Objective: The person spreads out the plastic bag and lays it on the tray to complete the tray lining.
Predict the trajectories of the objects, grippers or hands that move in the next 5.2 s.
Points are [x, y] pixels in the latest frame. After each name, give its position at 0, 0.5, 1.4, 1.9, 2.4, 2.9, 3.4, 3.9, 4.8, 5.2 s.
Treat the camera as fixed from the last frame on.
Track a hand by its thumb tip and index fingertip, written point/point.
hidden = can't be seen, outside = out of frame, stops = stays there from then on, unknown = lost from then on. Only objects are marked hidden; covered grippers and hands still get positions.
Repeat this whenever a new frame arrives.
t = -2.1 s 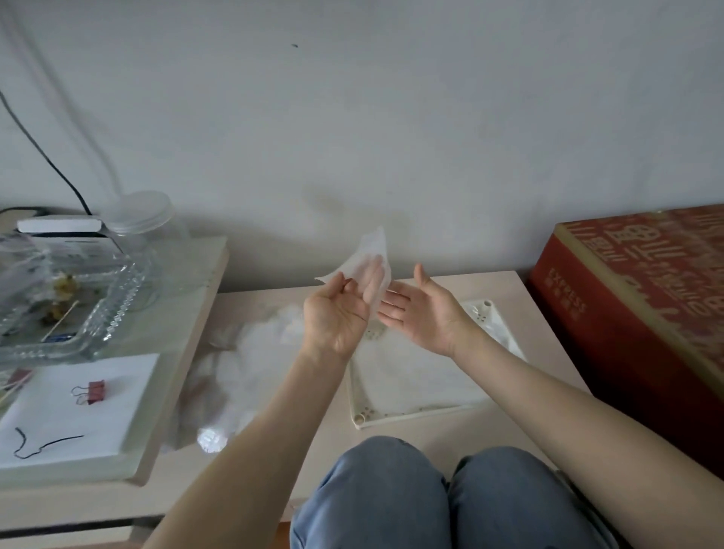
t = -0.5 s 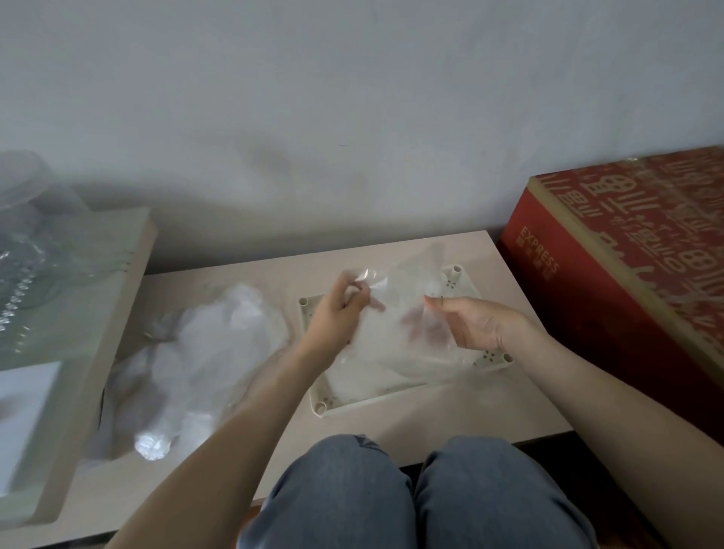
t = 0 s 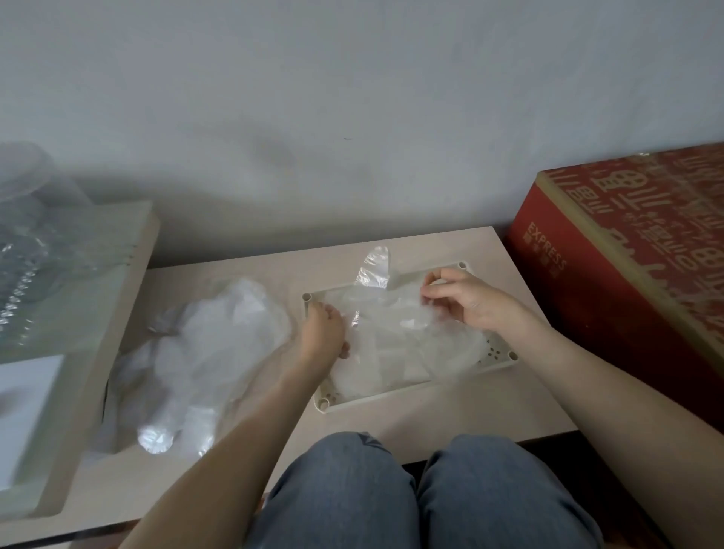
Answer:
clear plastic glove: [390, 320] [392, 326] [396, 327] [405, 332] [408, 331] [408, 331] [392, 341] stops
clear plastic glove: hidden hidden hidden hidden hidden hidden hidden [226, 329] [239, 346] [312, 262]
left hand: [330, 308]/[333, 310] [336, 306]/[338, 307] [335, 320]/[336, 317] [383, 343]/[383, 309] [385, 339]/[378, 304] [385, 340]/[374, 305] [341, 307]/[338, 287] [244, 340]/[248, 347] [205, 271]/[233, 284] [283, 241]/[311, 229]
right hand: [419, 294]/[427, 287] [418, 290]/[419, 304] [420, 295]/[433, 290] [411, 308]/[419, 289] [437, 297]/[440, 268] [467, 326]/[446, 286] [451, 298]/[427, 275] [371, 304]/[357, 280] [320, 299]/[315, 297] [333, 240]/[302, 270]

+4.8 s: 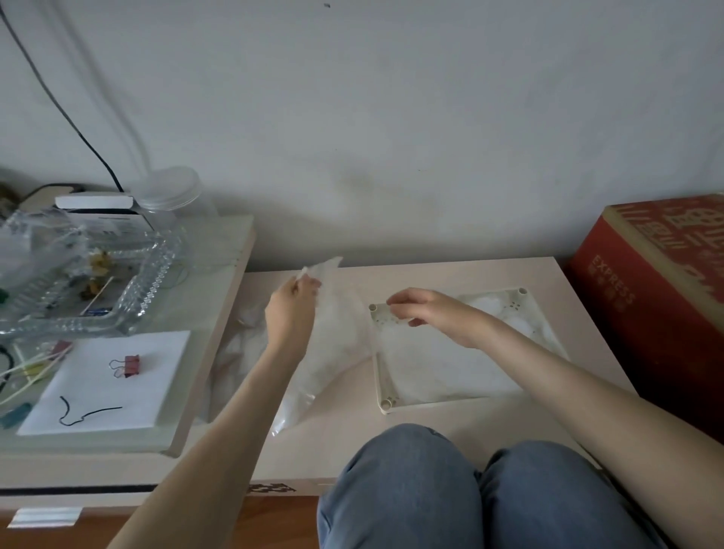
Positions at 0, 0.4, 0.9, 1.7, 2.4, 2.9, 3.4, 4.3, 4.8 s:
clear plastic glove: [320, 340] [390, 272] [449, 324] [460, 343] [463, 341] [453, 334] [457, 343] [463, 350] [459, 353]
left hand: [300, 274]/[320, 286] [367, 252]/[393, 244] [408, 265]/[421, 290] [418, 316]/[414, 324] [430, 315]/[424, 314] [402, 311]/[401, 314] [414, 317]/[394, 291] [436, 364]/[438, 318] [441, 356]/[432, 319]
right hand: [391, 307]/[385, 305] [413, 254]/[378, 279] [464, 300]/[454, 283] [483, 330]/[481, 331] [474, 293]/[474, 334] [449, 285]/[457, 306] [469, 302]/[479, 303] [460, 309]/[448, 305] [462, 337]/[442, 332]

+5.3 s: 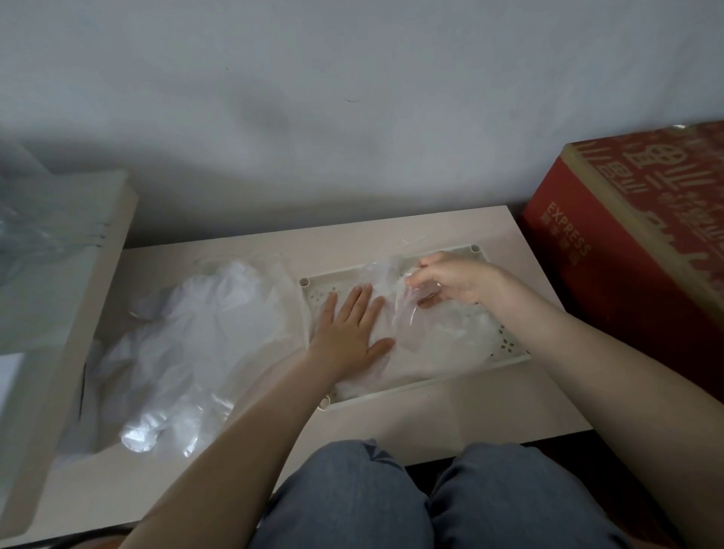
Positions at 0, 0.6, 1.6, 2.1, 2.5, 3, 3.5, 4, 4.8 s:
clear plastic glove: [409, 325] [409, 324] [415, 321] [414, 321] [412, 320] [397, 334] stops
clear plastic glove: hidden hidden hidden hidden hidden hidden [216, 324] [215, 366] [197, 342]
left hand: [389, 334]/[378, 290] [392, 331]/[379, 287] [389, 331]/[377, 288] [390, 334]/[378, 290] [387, 333]/[376, 287] [395, 317]/[391, 275] [257, 337]/[250, 338] [207, 322]/[209, 338] [183, 279]/[202, 275]
right hand: [403, 286]/[408, 279] [428, 290]/[427, 276] [464, 297]/[460, 296] [451, 308]/[443, 267] [489, 342]/[455, 289] [488, 315]/[443, 292] [370, 309]/[350, 283] [332, 320]/[319, 303] [233, 280]/[247, 266]

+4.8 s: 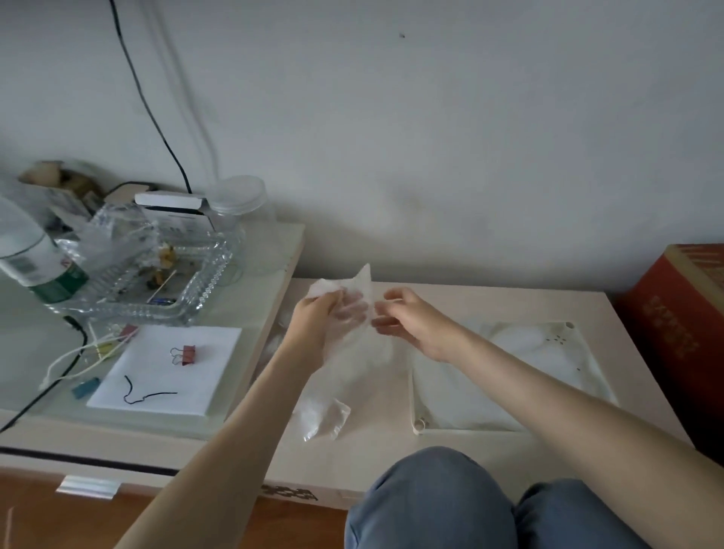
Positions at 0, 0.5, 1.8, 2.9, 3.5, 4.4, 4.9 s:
clear plastic glove: [342, 345] [422, 285] [494, 367] [504, 374] [506, 372] [497, 368] [500, 370]
left hand: [342, 298]/[355, 298] [409, 269]/[425, 251] [447, 335]/[446, 348] [477, 392]/[478, 353] [478, 384]/[475, 345] [477, 382]/[472, 346] [478, 376]/[472, 347]
right hand: [374, 306]/[380, 299] [449, 273]/[430, 269] [538, 333]/[538, 332] [530, 373]/[531, 360] [543, 352]/[547, 367] [517, 392]/[508, 378] [527, 381]/[510, 365]

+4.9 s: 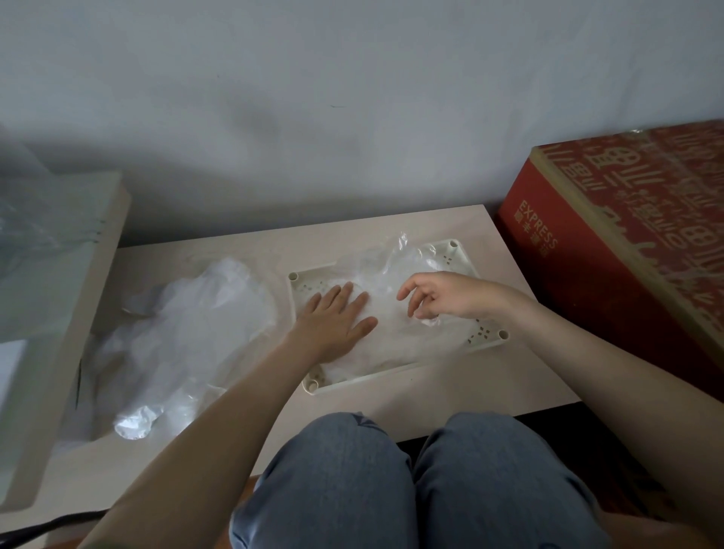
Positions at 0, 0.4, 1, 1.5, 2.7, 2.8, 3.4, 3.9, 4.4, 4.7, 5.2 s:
left hand: [371, 319]/[364, 289] [370, 324]/[362, 290] [360, 315]/[361, 290] [363, 351]/[366, 288] [362, 362]/[369, 295] [362, 362]/[369, 295] [362, 364]/[371, 295] [359, 363]/[371, 295] [358, 363]/[370, 292] [374, 352]/[373, 294] [365, 319]/[370, 298]
right hand: [416, 315]/[400, 302] [434, 325]/[416, 309] [449, 301]/[431, 291] [456, 326]/[451, 323] [423, 300]/[426, 300] [426, 303]/[423, 296] [460, 319]/[429, 302] [404, 319]/[405, 311] [464, 286]/[466, 261] [426, 349]/[419, 328] [430, 318]/[430, 326]

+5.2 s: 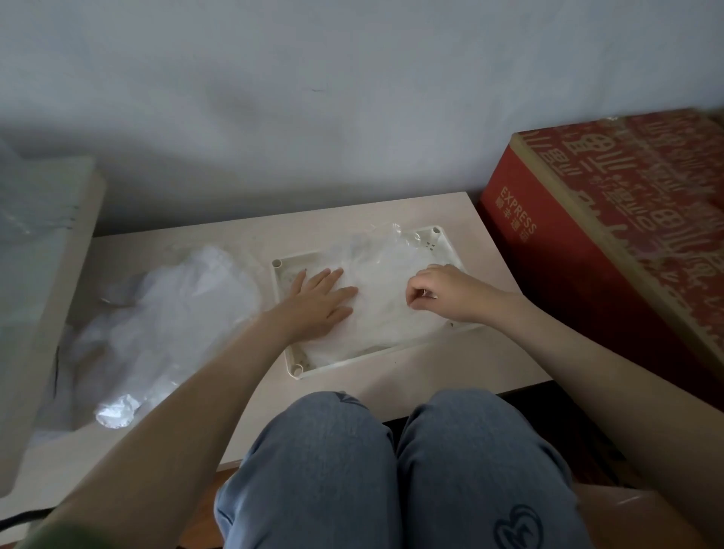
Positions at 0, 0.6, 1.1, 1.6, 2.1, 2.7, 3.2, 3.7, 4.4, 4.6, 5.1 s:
clear plastic glove: [379, 294] [364, 311] [364, 311] [364, 311] [364, 311] hidden hidden hidden hidden hidden hidden
clear plastic glove: hidden hidden [201, 328] [215, 279] [277, 214] [372, 286] [372, 289] stops
left hand: [349, 304]/[355, 284] [325, 287]/[333, 260] [201, 321]/[203, 318] [218, 225]/[237, 228] [261, 227]/[280, 188] [332, 278]/[336, 284] [334, 274]/[334, 280] [334, 285]/[327, 244] [352, 307]/[343, 272] stops
right hand: [413, 302]/[413, 310] [417, 300]/[401, 303] [328, 297]/[302, 299] [280, 270]/[288, 275] [326, 235]/[322, 242] [397, 268]/[386, 264] [403, 268]/[399, 275] [406, 290]/[396, 276] [413, 265]/[407, 268] [394, 273]/[402, 243] [394, 283]/[397, 290]

